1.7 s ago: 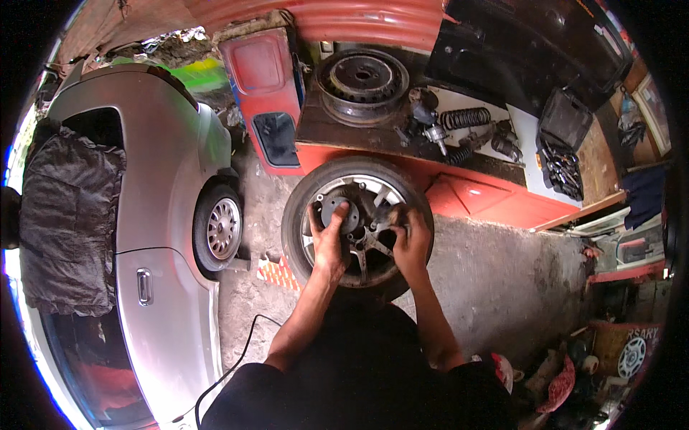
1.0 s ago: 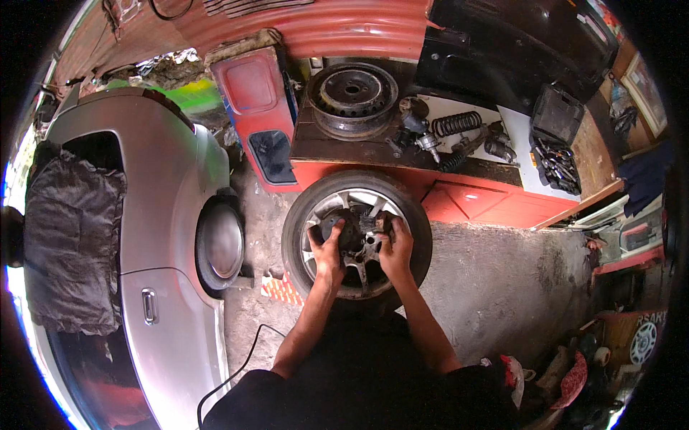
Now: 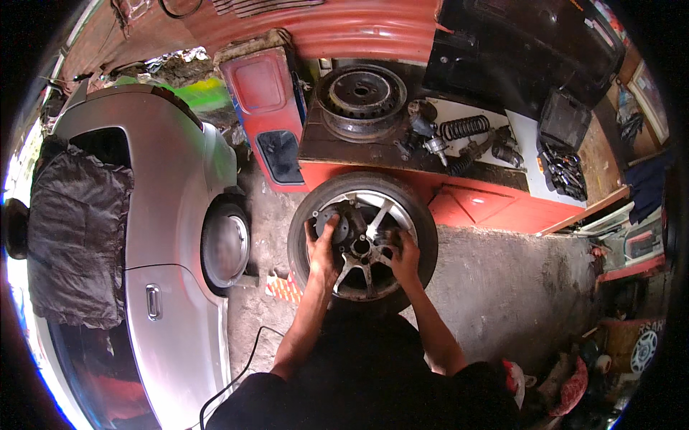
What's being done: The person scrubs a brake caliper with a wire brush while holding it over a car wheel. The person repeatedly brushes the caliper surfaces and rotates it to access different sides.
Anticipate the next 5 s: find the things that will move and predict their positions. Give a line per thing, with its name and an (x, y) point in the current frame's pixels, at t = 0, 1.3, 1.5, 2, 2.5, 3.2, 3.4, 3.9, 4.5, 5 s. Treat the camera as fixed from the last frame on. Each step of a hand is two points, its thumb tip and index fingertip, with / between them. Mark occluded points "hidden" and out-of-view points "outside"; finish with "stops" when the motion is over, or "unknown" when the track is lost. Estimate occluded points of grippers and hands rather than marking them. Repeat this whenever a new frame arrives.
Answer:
dark metal caliper-like part with round flange: (338, 225) (351, 231) (353, 231) (349, 232) (341, 225) (356, 238) (358, 232) (359, 229) (355, 226) (355, 226)
wooden-handled wire brush: (389, 240) (403, 238) (406, 235) (400, 230) (406, 230) (418, 236) (421, 236) (399, 226) stops
left hand: (334, 218)/(318, 209) (332, 233)/(341, 218) (354, 246)/(333, 213) (351, 261)/(327, 213) (353, 249)/(327, 211) (319, 235)/(371, 223) (353, 252)/(355, 213) (374, 256)/(352, 218) (373, 252)/(343, 212) (368, 251)/(340, 214)
right hand: (391, 241)/(396, 229) (407, 231)/(417, 212) (412, 226)/(418, 207) (409, 216)/(408, 198) (403, 232)/(410, 219) (422, 234)/(428, 217) (423, 236)/(432, 218) (400, 234)/(407, 217) (389, 235)/(405, 215) (389, 232)/(402, 215)

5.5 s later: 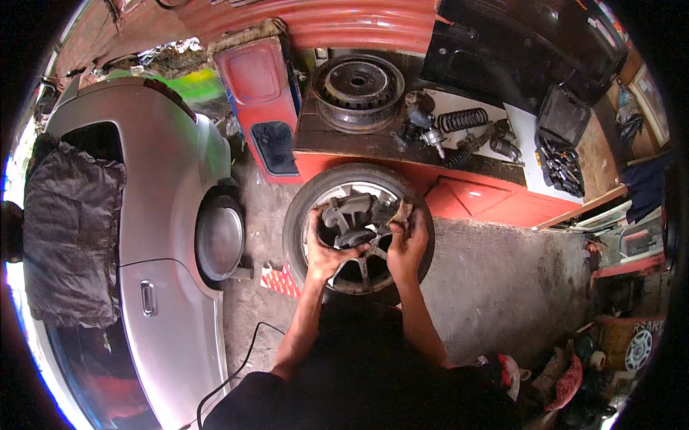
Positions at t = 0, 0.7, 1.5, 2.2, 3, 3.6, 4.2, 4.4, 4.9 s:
dark metal caliper-like part with round flange: (351, 220) (349, 222) (353, 224) (344, 220) (336, 218) (345, 228) (347, 226) stops
wooden-handled wire brush: (398, 216) (393, 222) (390, 217) (383, 218) (413, 215) (422, 227) (412, 224) (385, 229) (384, 228)
left hand: (367, 247)/(335, 209) (366, 251)/(334, 211) (365, 247)/(338, 212) (362, 245)/(334, 207) (333, 233)/(319, 208) (304, 235)/(344, 212) (369, 248)/(337, 206) (364, 250)/(335, 211) (366, 248)/(337, 212)
right hand: (386, 225)/(399, 208) (387, 229)/(400, 211) (379, 229)/(396, 214) (377, 228)/(392, 212) (410, 222)/(426, 209) (428, 225)/(438, 210) (407, 226)/(418, 208) (381, 235)/(392, 215) (380, 233)/(392, 216)

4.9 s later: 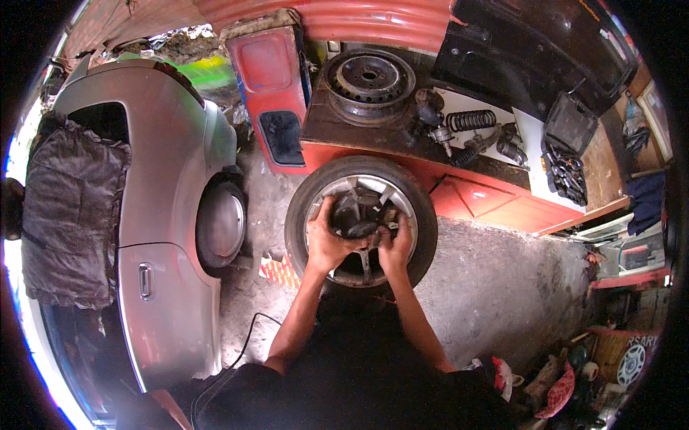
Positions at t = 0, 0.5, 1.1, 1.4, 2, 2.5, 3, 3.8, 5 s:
dark metal caliper-like part with round flange: (355, 215) (353, 215) (350, 219) (354, 218) (352, 214) (353, 214) (354, 224) (365, 225) (356, 217)
wooden-handled wire brush: (388, 219) (384, 221) (387, 218) (394, 214) (383, 223) (386, 220) (419, 209) (433, 229) (420, 222)
left hand: (370, 238)/(342, 200) (368, 239)/(341, 203) (368, 240)/(339, 201) (367, 240)/(340, 202) (368, 239)/(342, 204) (370, 238)/(342, 202) (352, 242)/(341, 206) (332, 229)/(363, 208) (356, 233)/(333, 197)
right hand: (383, 225)/(396, 208) (381, 230)/(393, 213) (380, 225)/(397, 211) (380, 225)/(396, 210) (378, 228)/(395, 213) (380, 225)/(397, 210) (410, 213)/(425, 204) (435, 225)/(443, 216) (421, 225)/(432, 207)

